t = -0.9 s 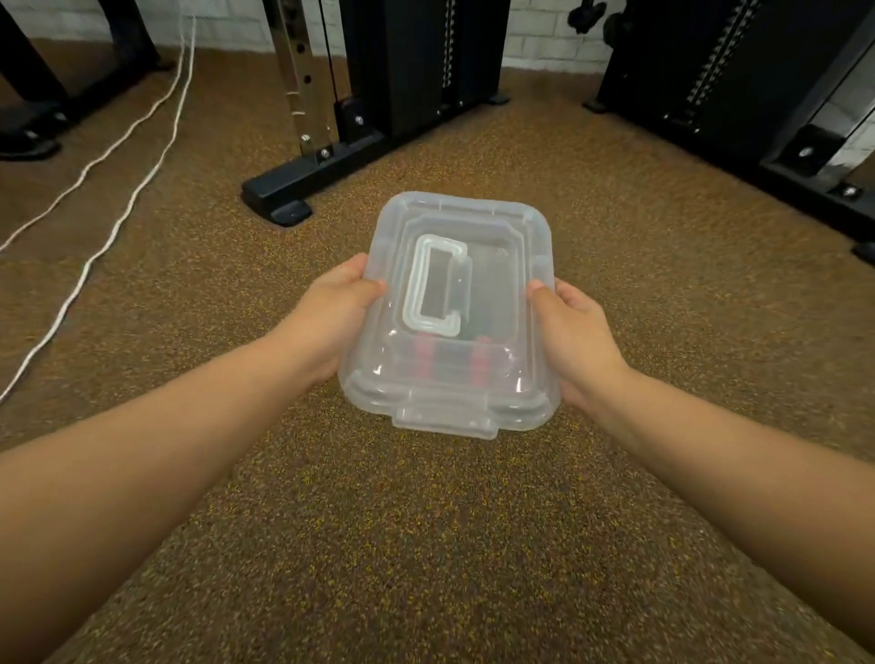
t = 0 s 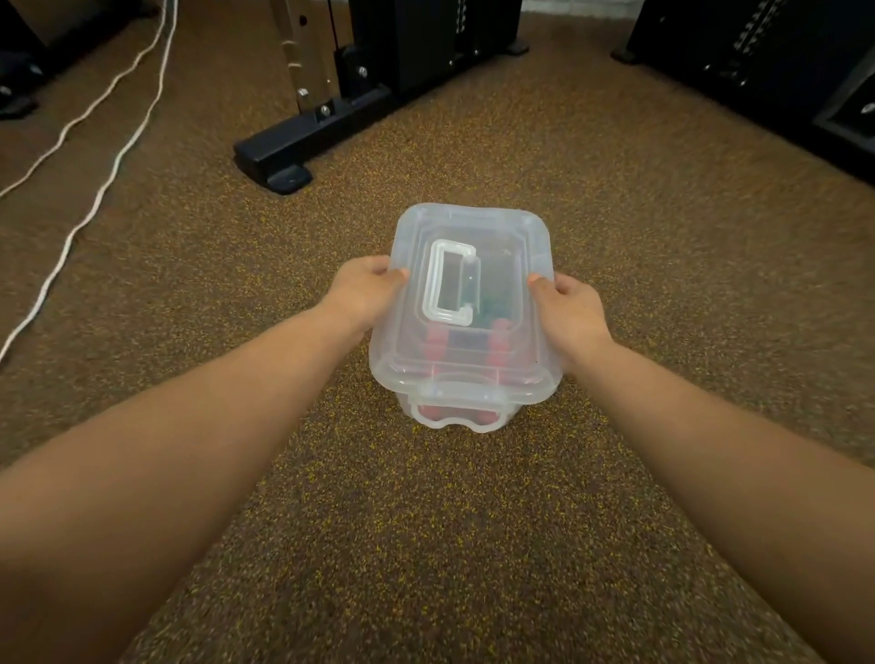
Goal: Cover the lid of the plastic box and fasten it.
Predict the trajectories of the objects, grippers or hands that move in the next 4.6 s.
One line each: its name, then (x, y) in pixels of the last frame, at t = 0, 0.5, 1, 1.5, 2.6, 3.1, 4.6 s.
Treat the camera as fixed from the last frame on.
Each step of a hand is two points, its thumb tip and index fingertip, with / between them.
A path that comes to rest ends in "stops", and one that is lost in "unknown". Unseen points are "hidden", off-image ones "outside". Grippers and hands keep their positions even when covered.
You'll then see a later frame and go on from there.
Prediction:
clear plastic lid with white handle: (469, 301) (476, 327) (474, 334) (474, 333) (474, 332) (475, 329) (477, 341)
left hand: (406, 270)/(413, 266) (412, 304)/(403, 313) (491, 452)/(490, 345) (427, 483)/(468, 379) (439, 434)/(474, 389) (453, 255)/(448, 219) (507, 257)/(469, 209)
right hand: (537, 276)/(522, 281) (544, 296)/(530, 301) (494, 436)/(484, 349) (520, 448)/(491, 391) (511, 444)/(486, 391) (527, 263)/(522, 239) (495, 233)/(495, 215)

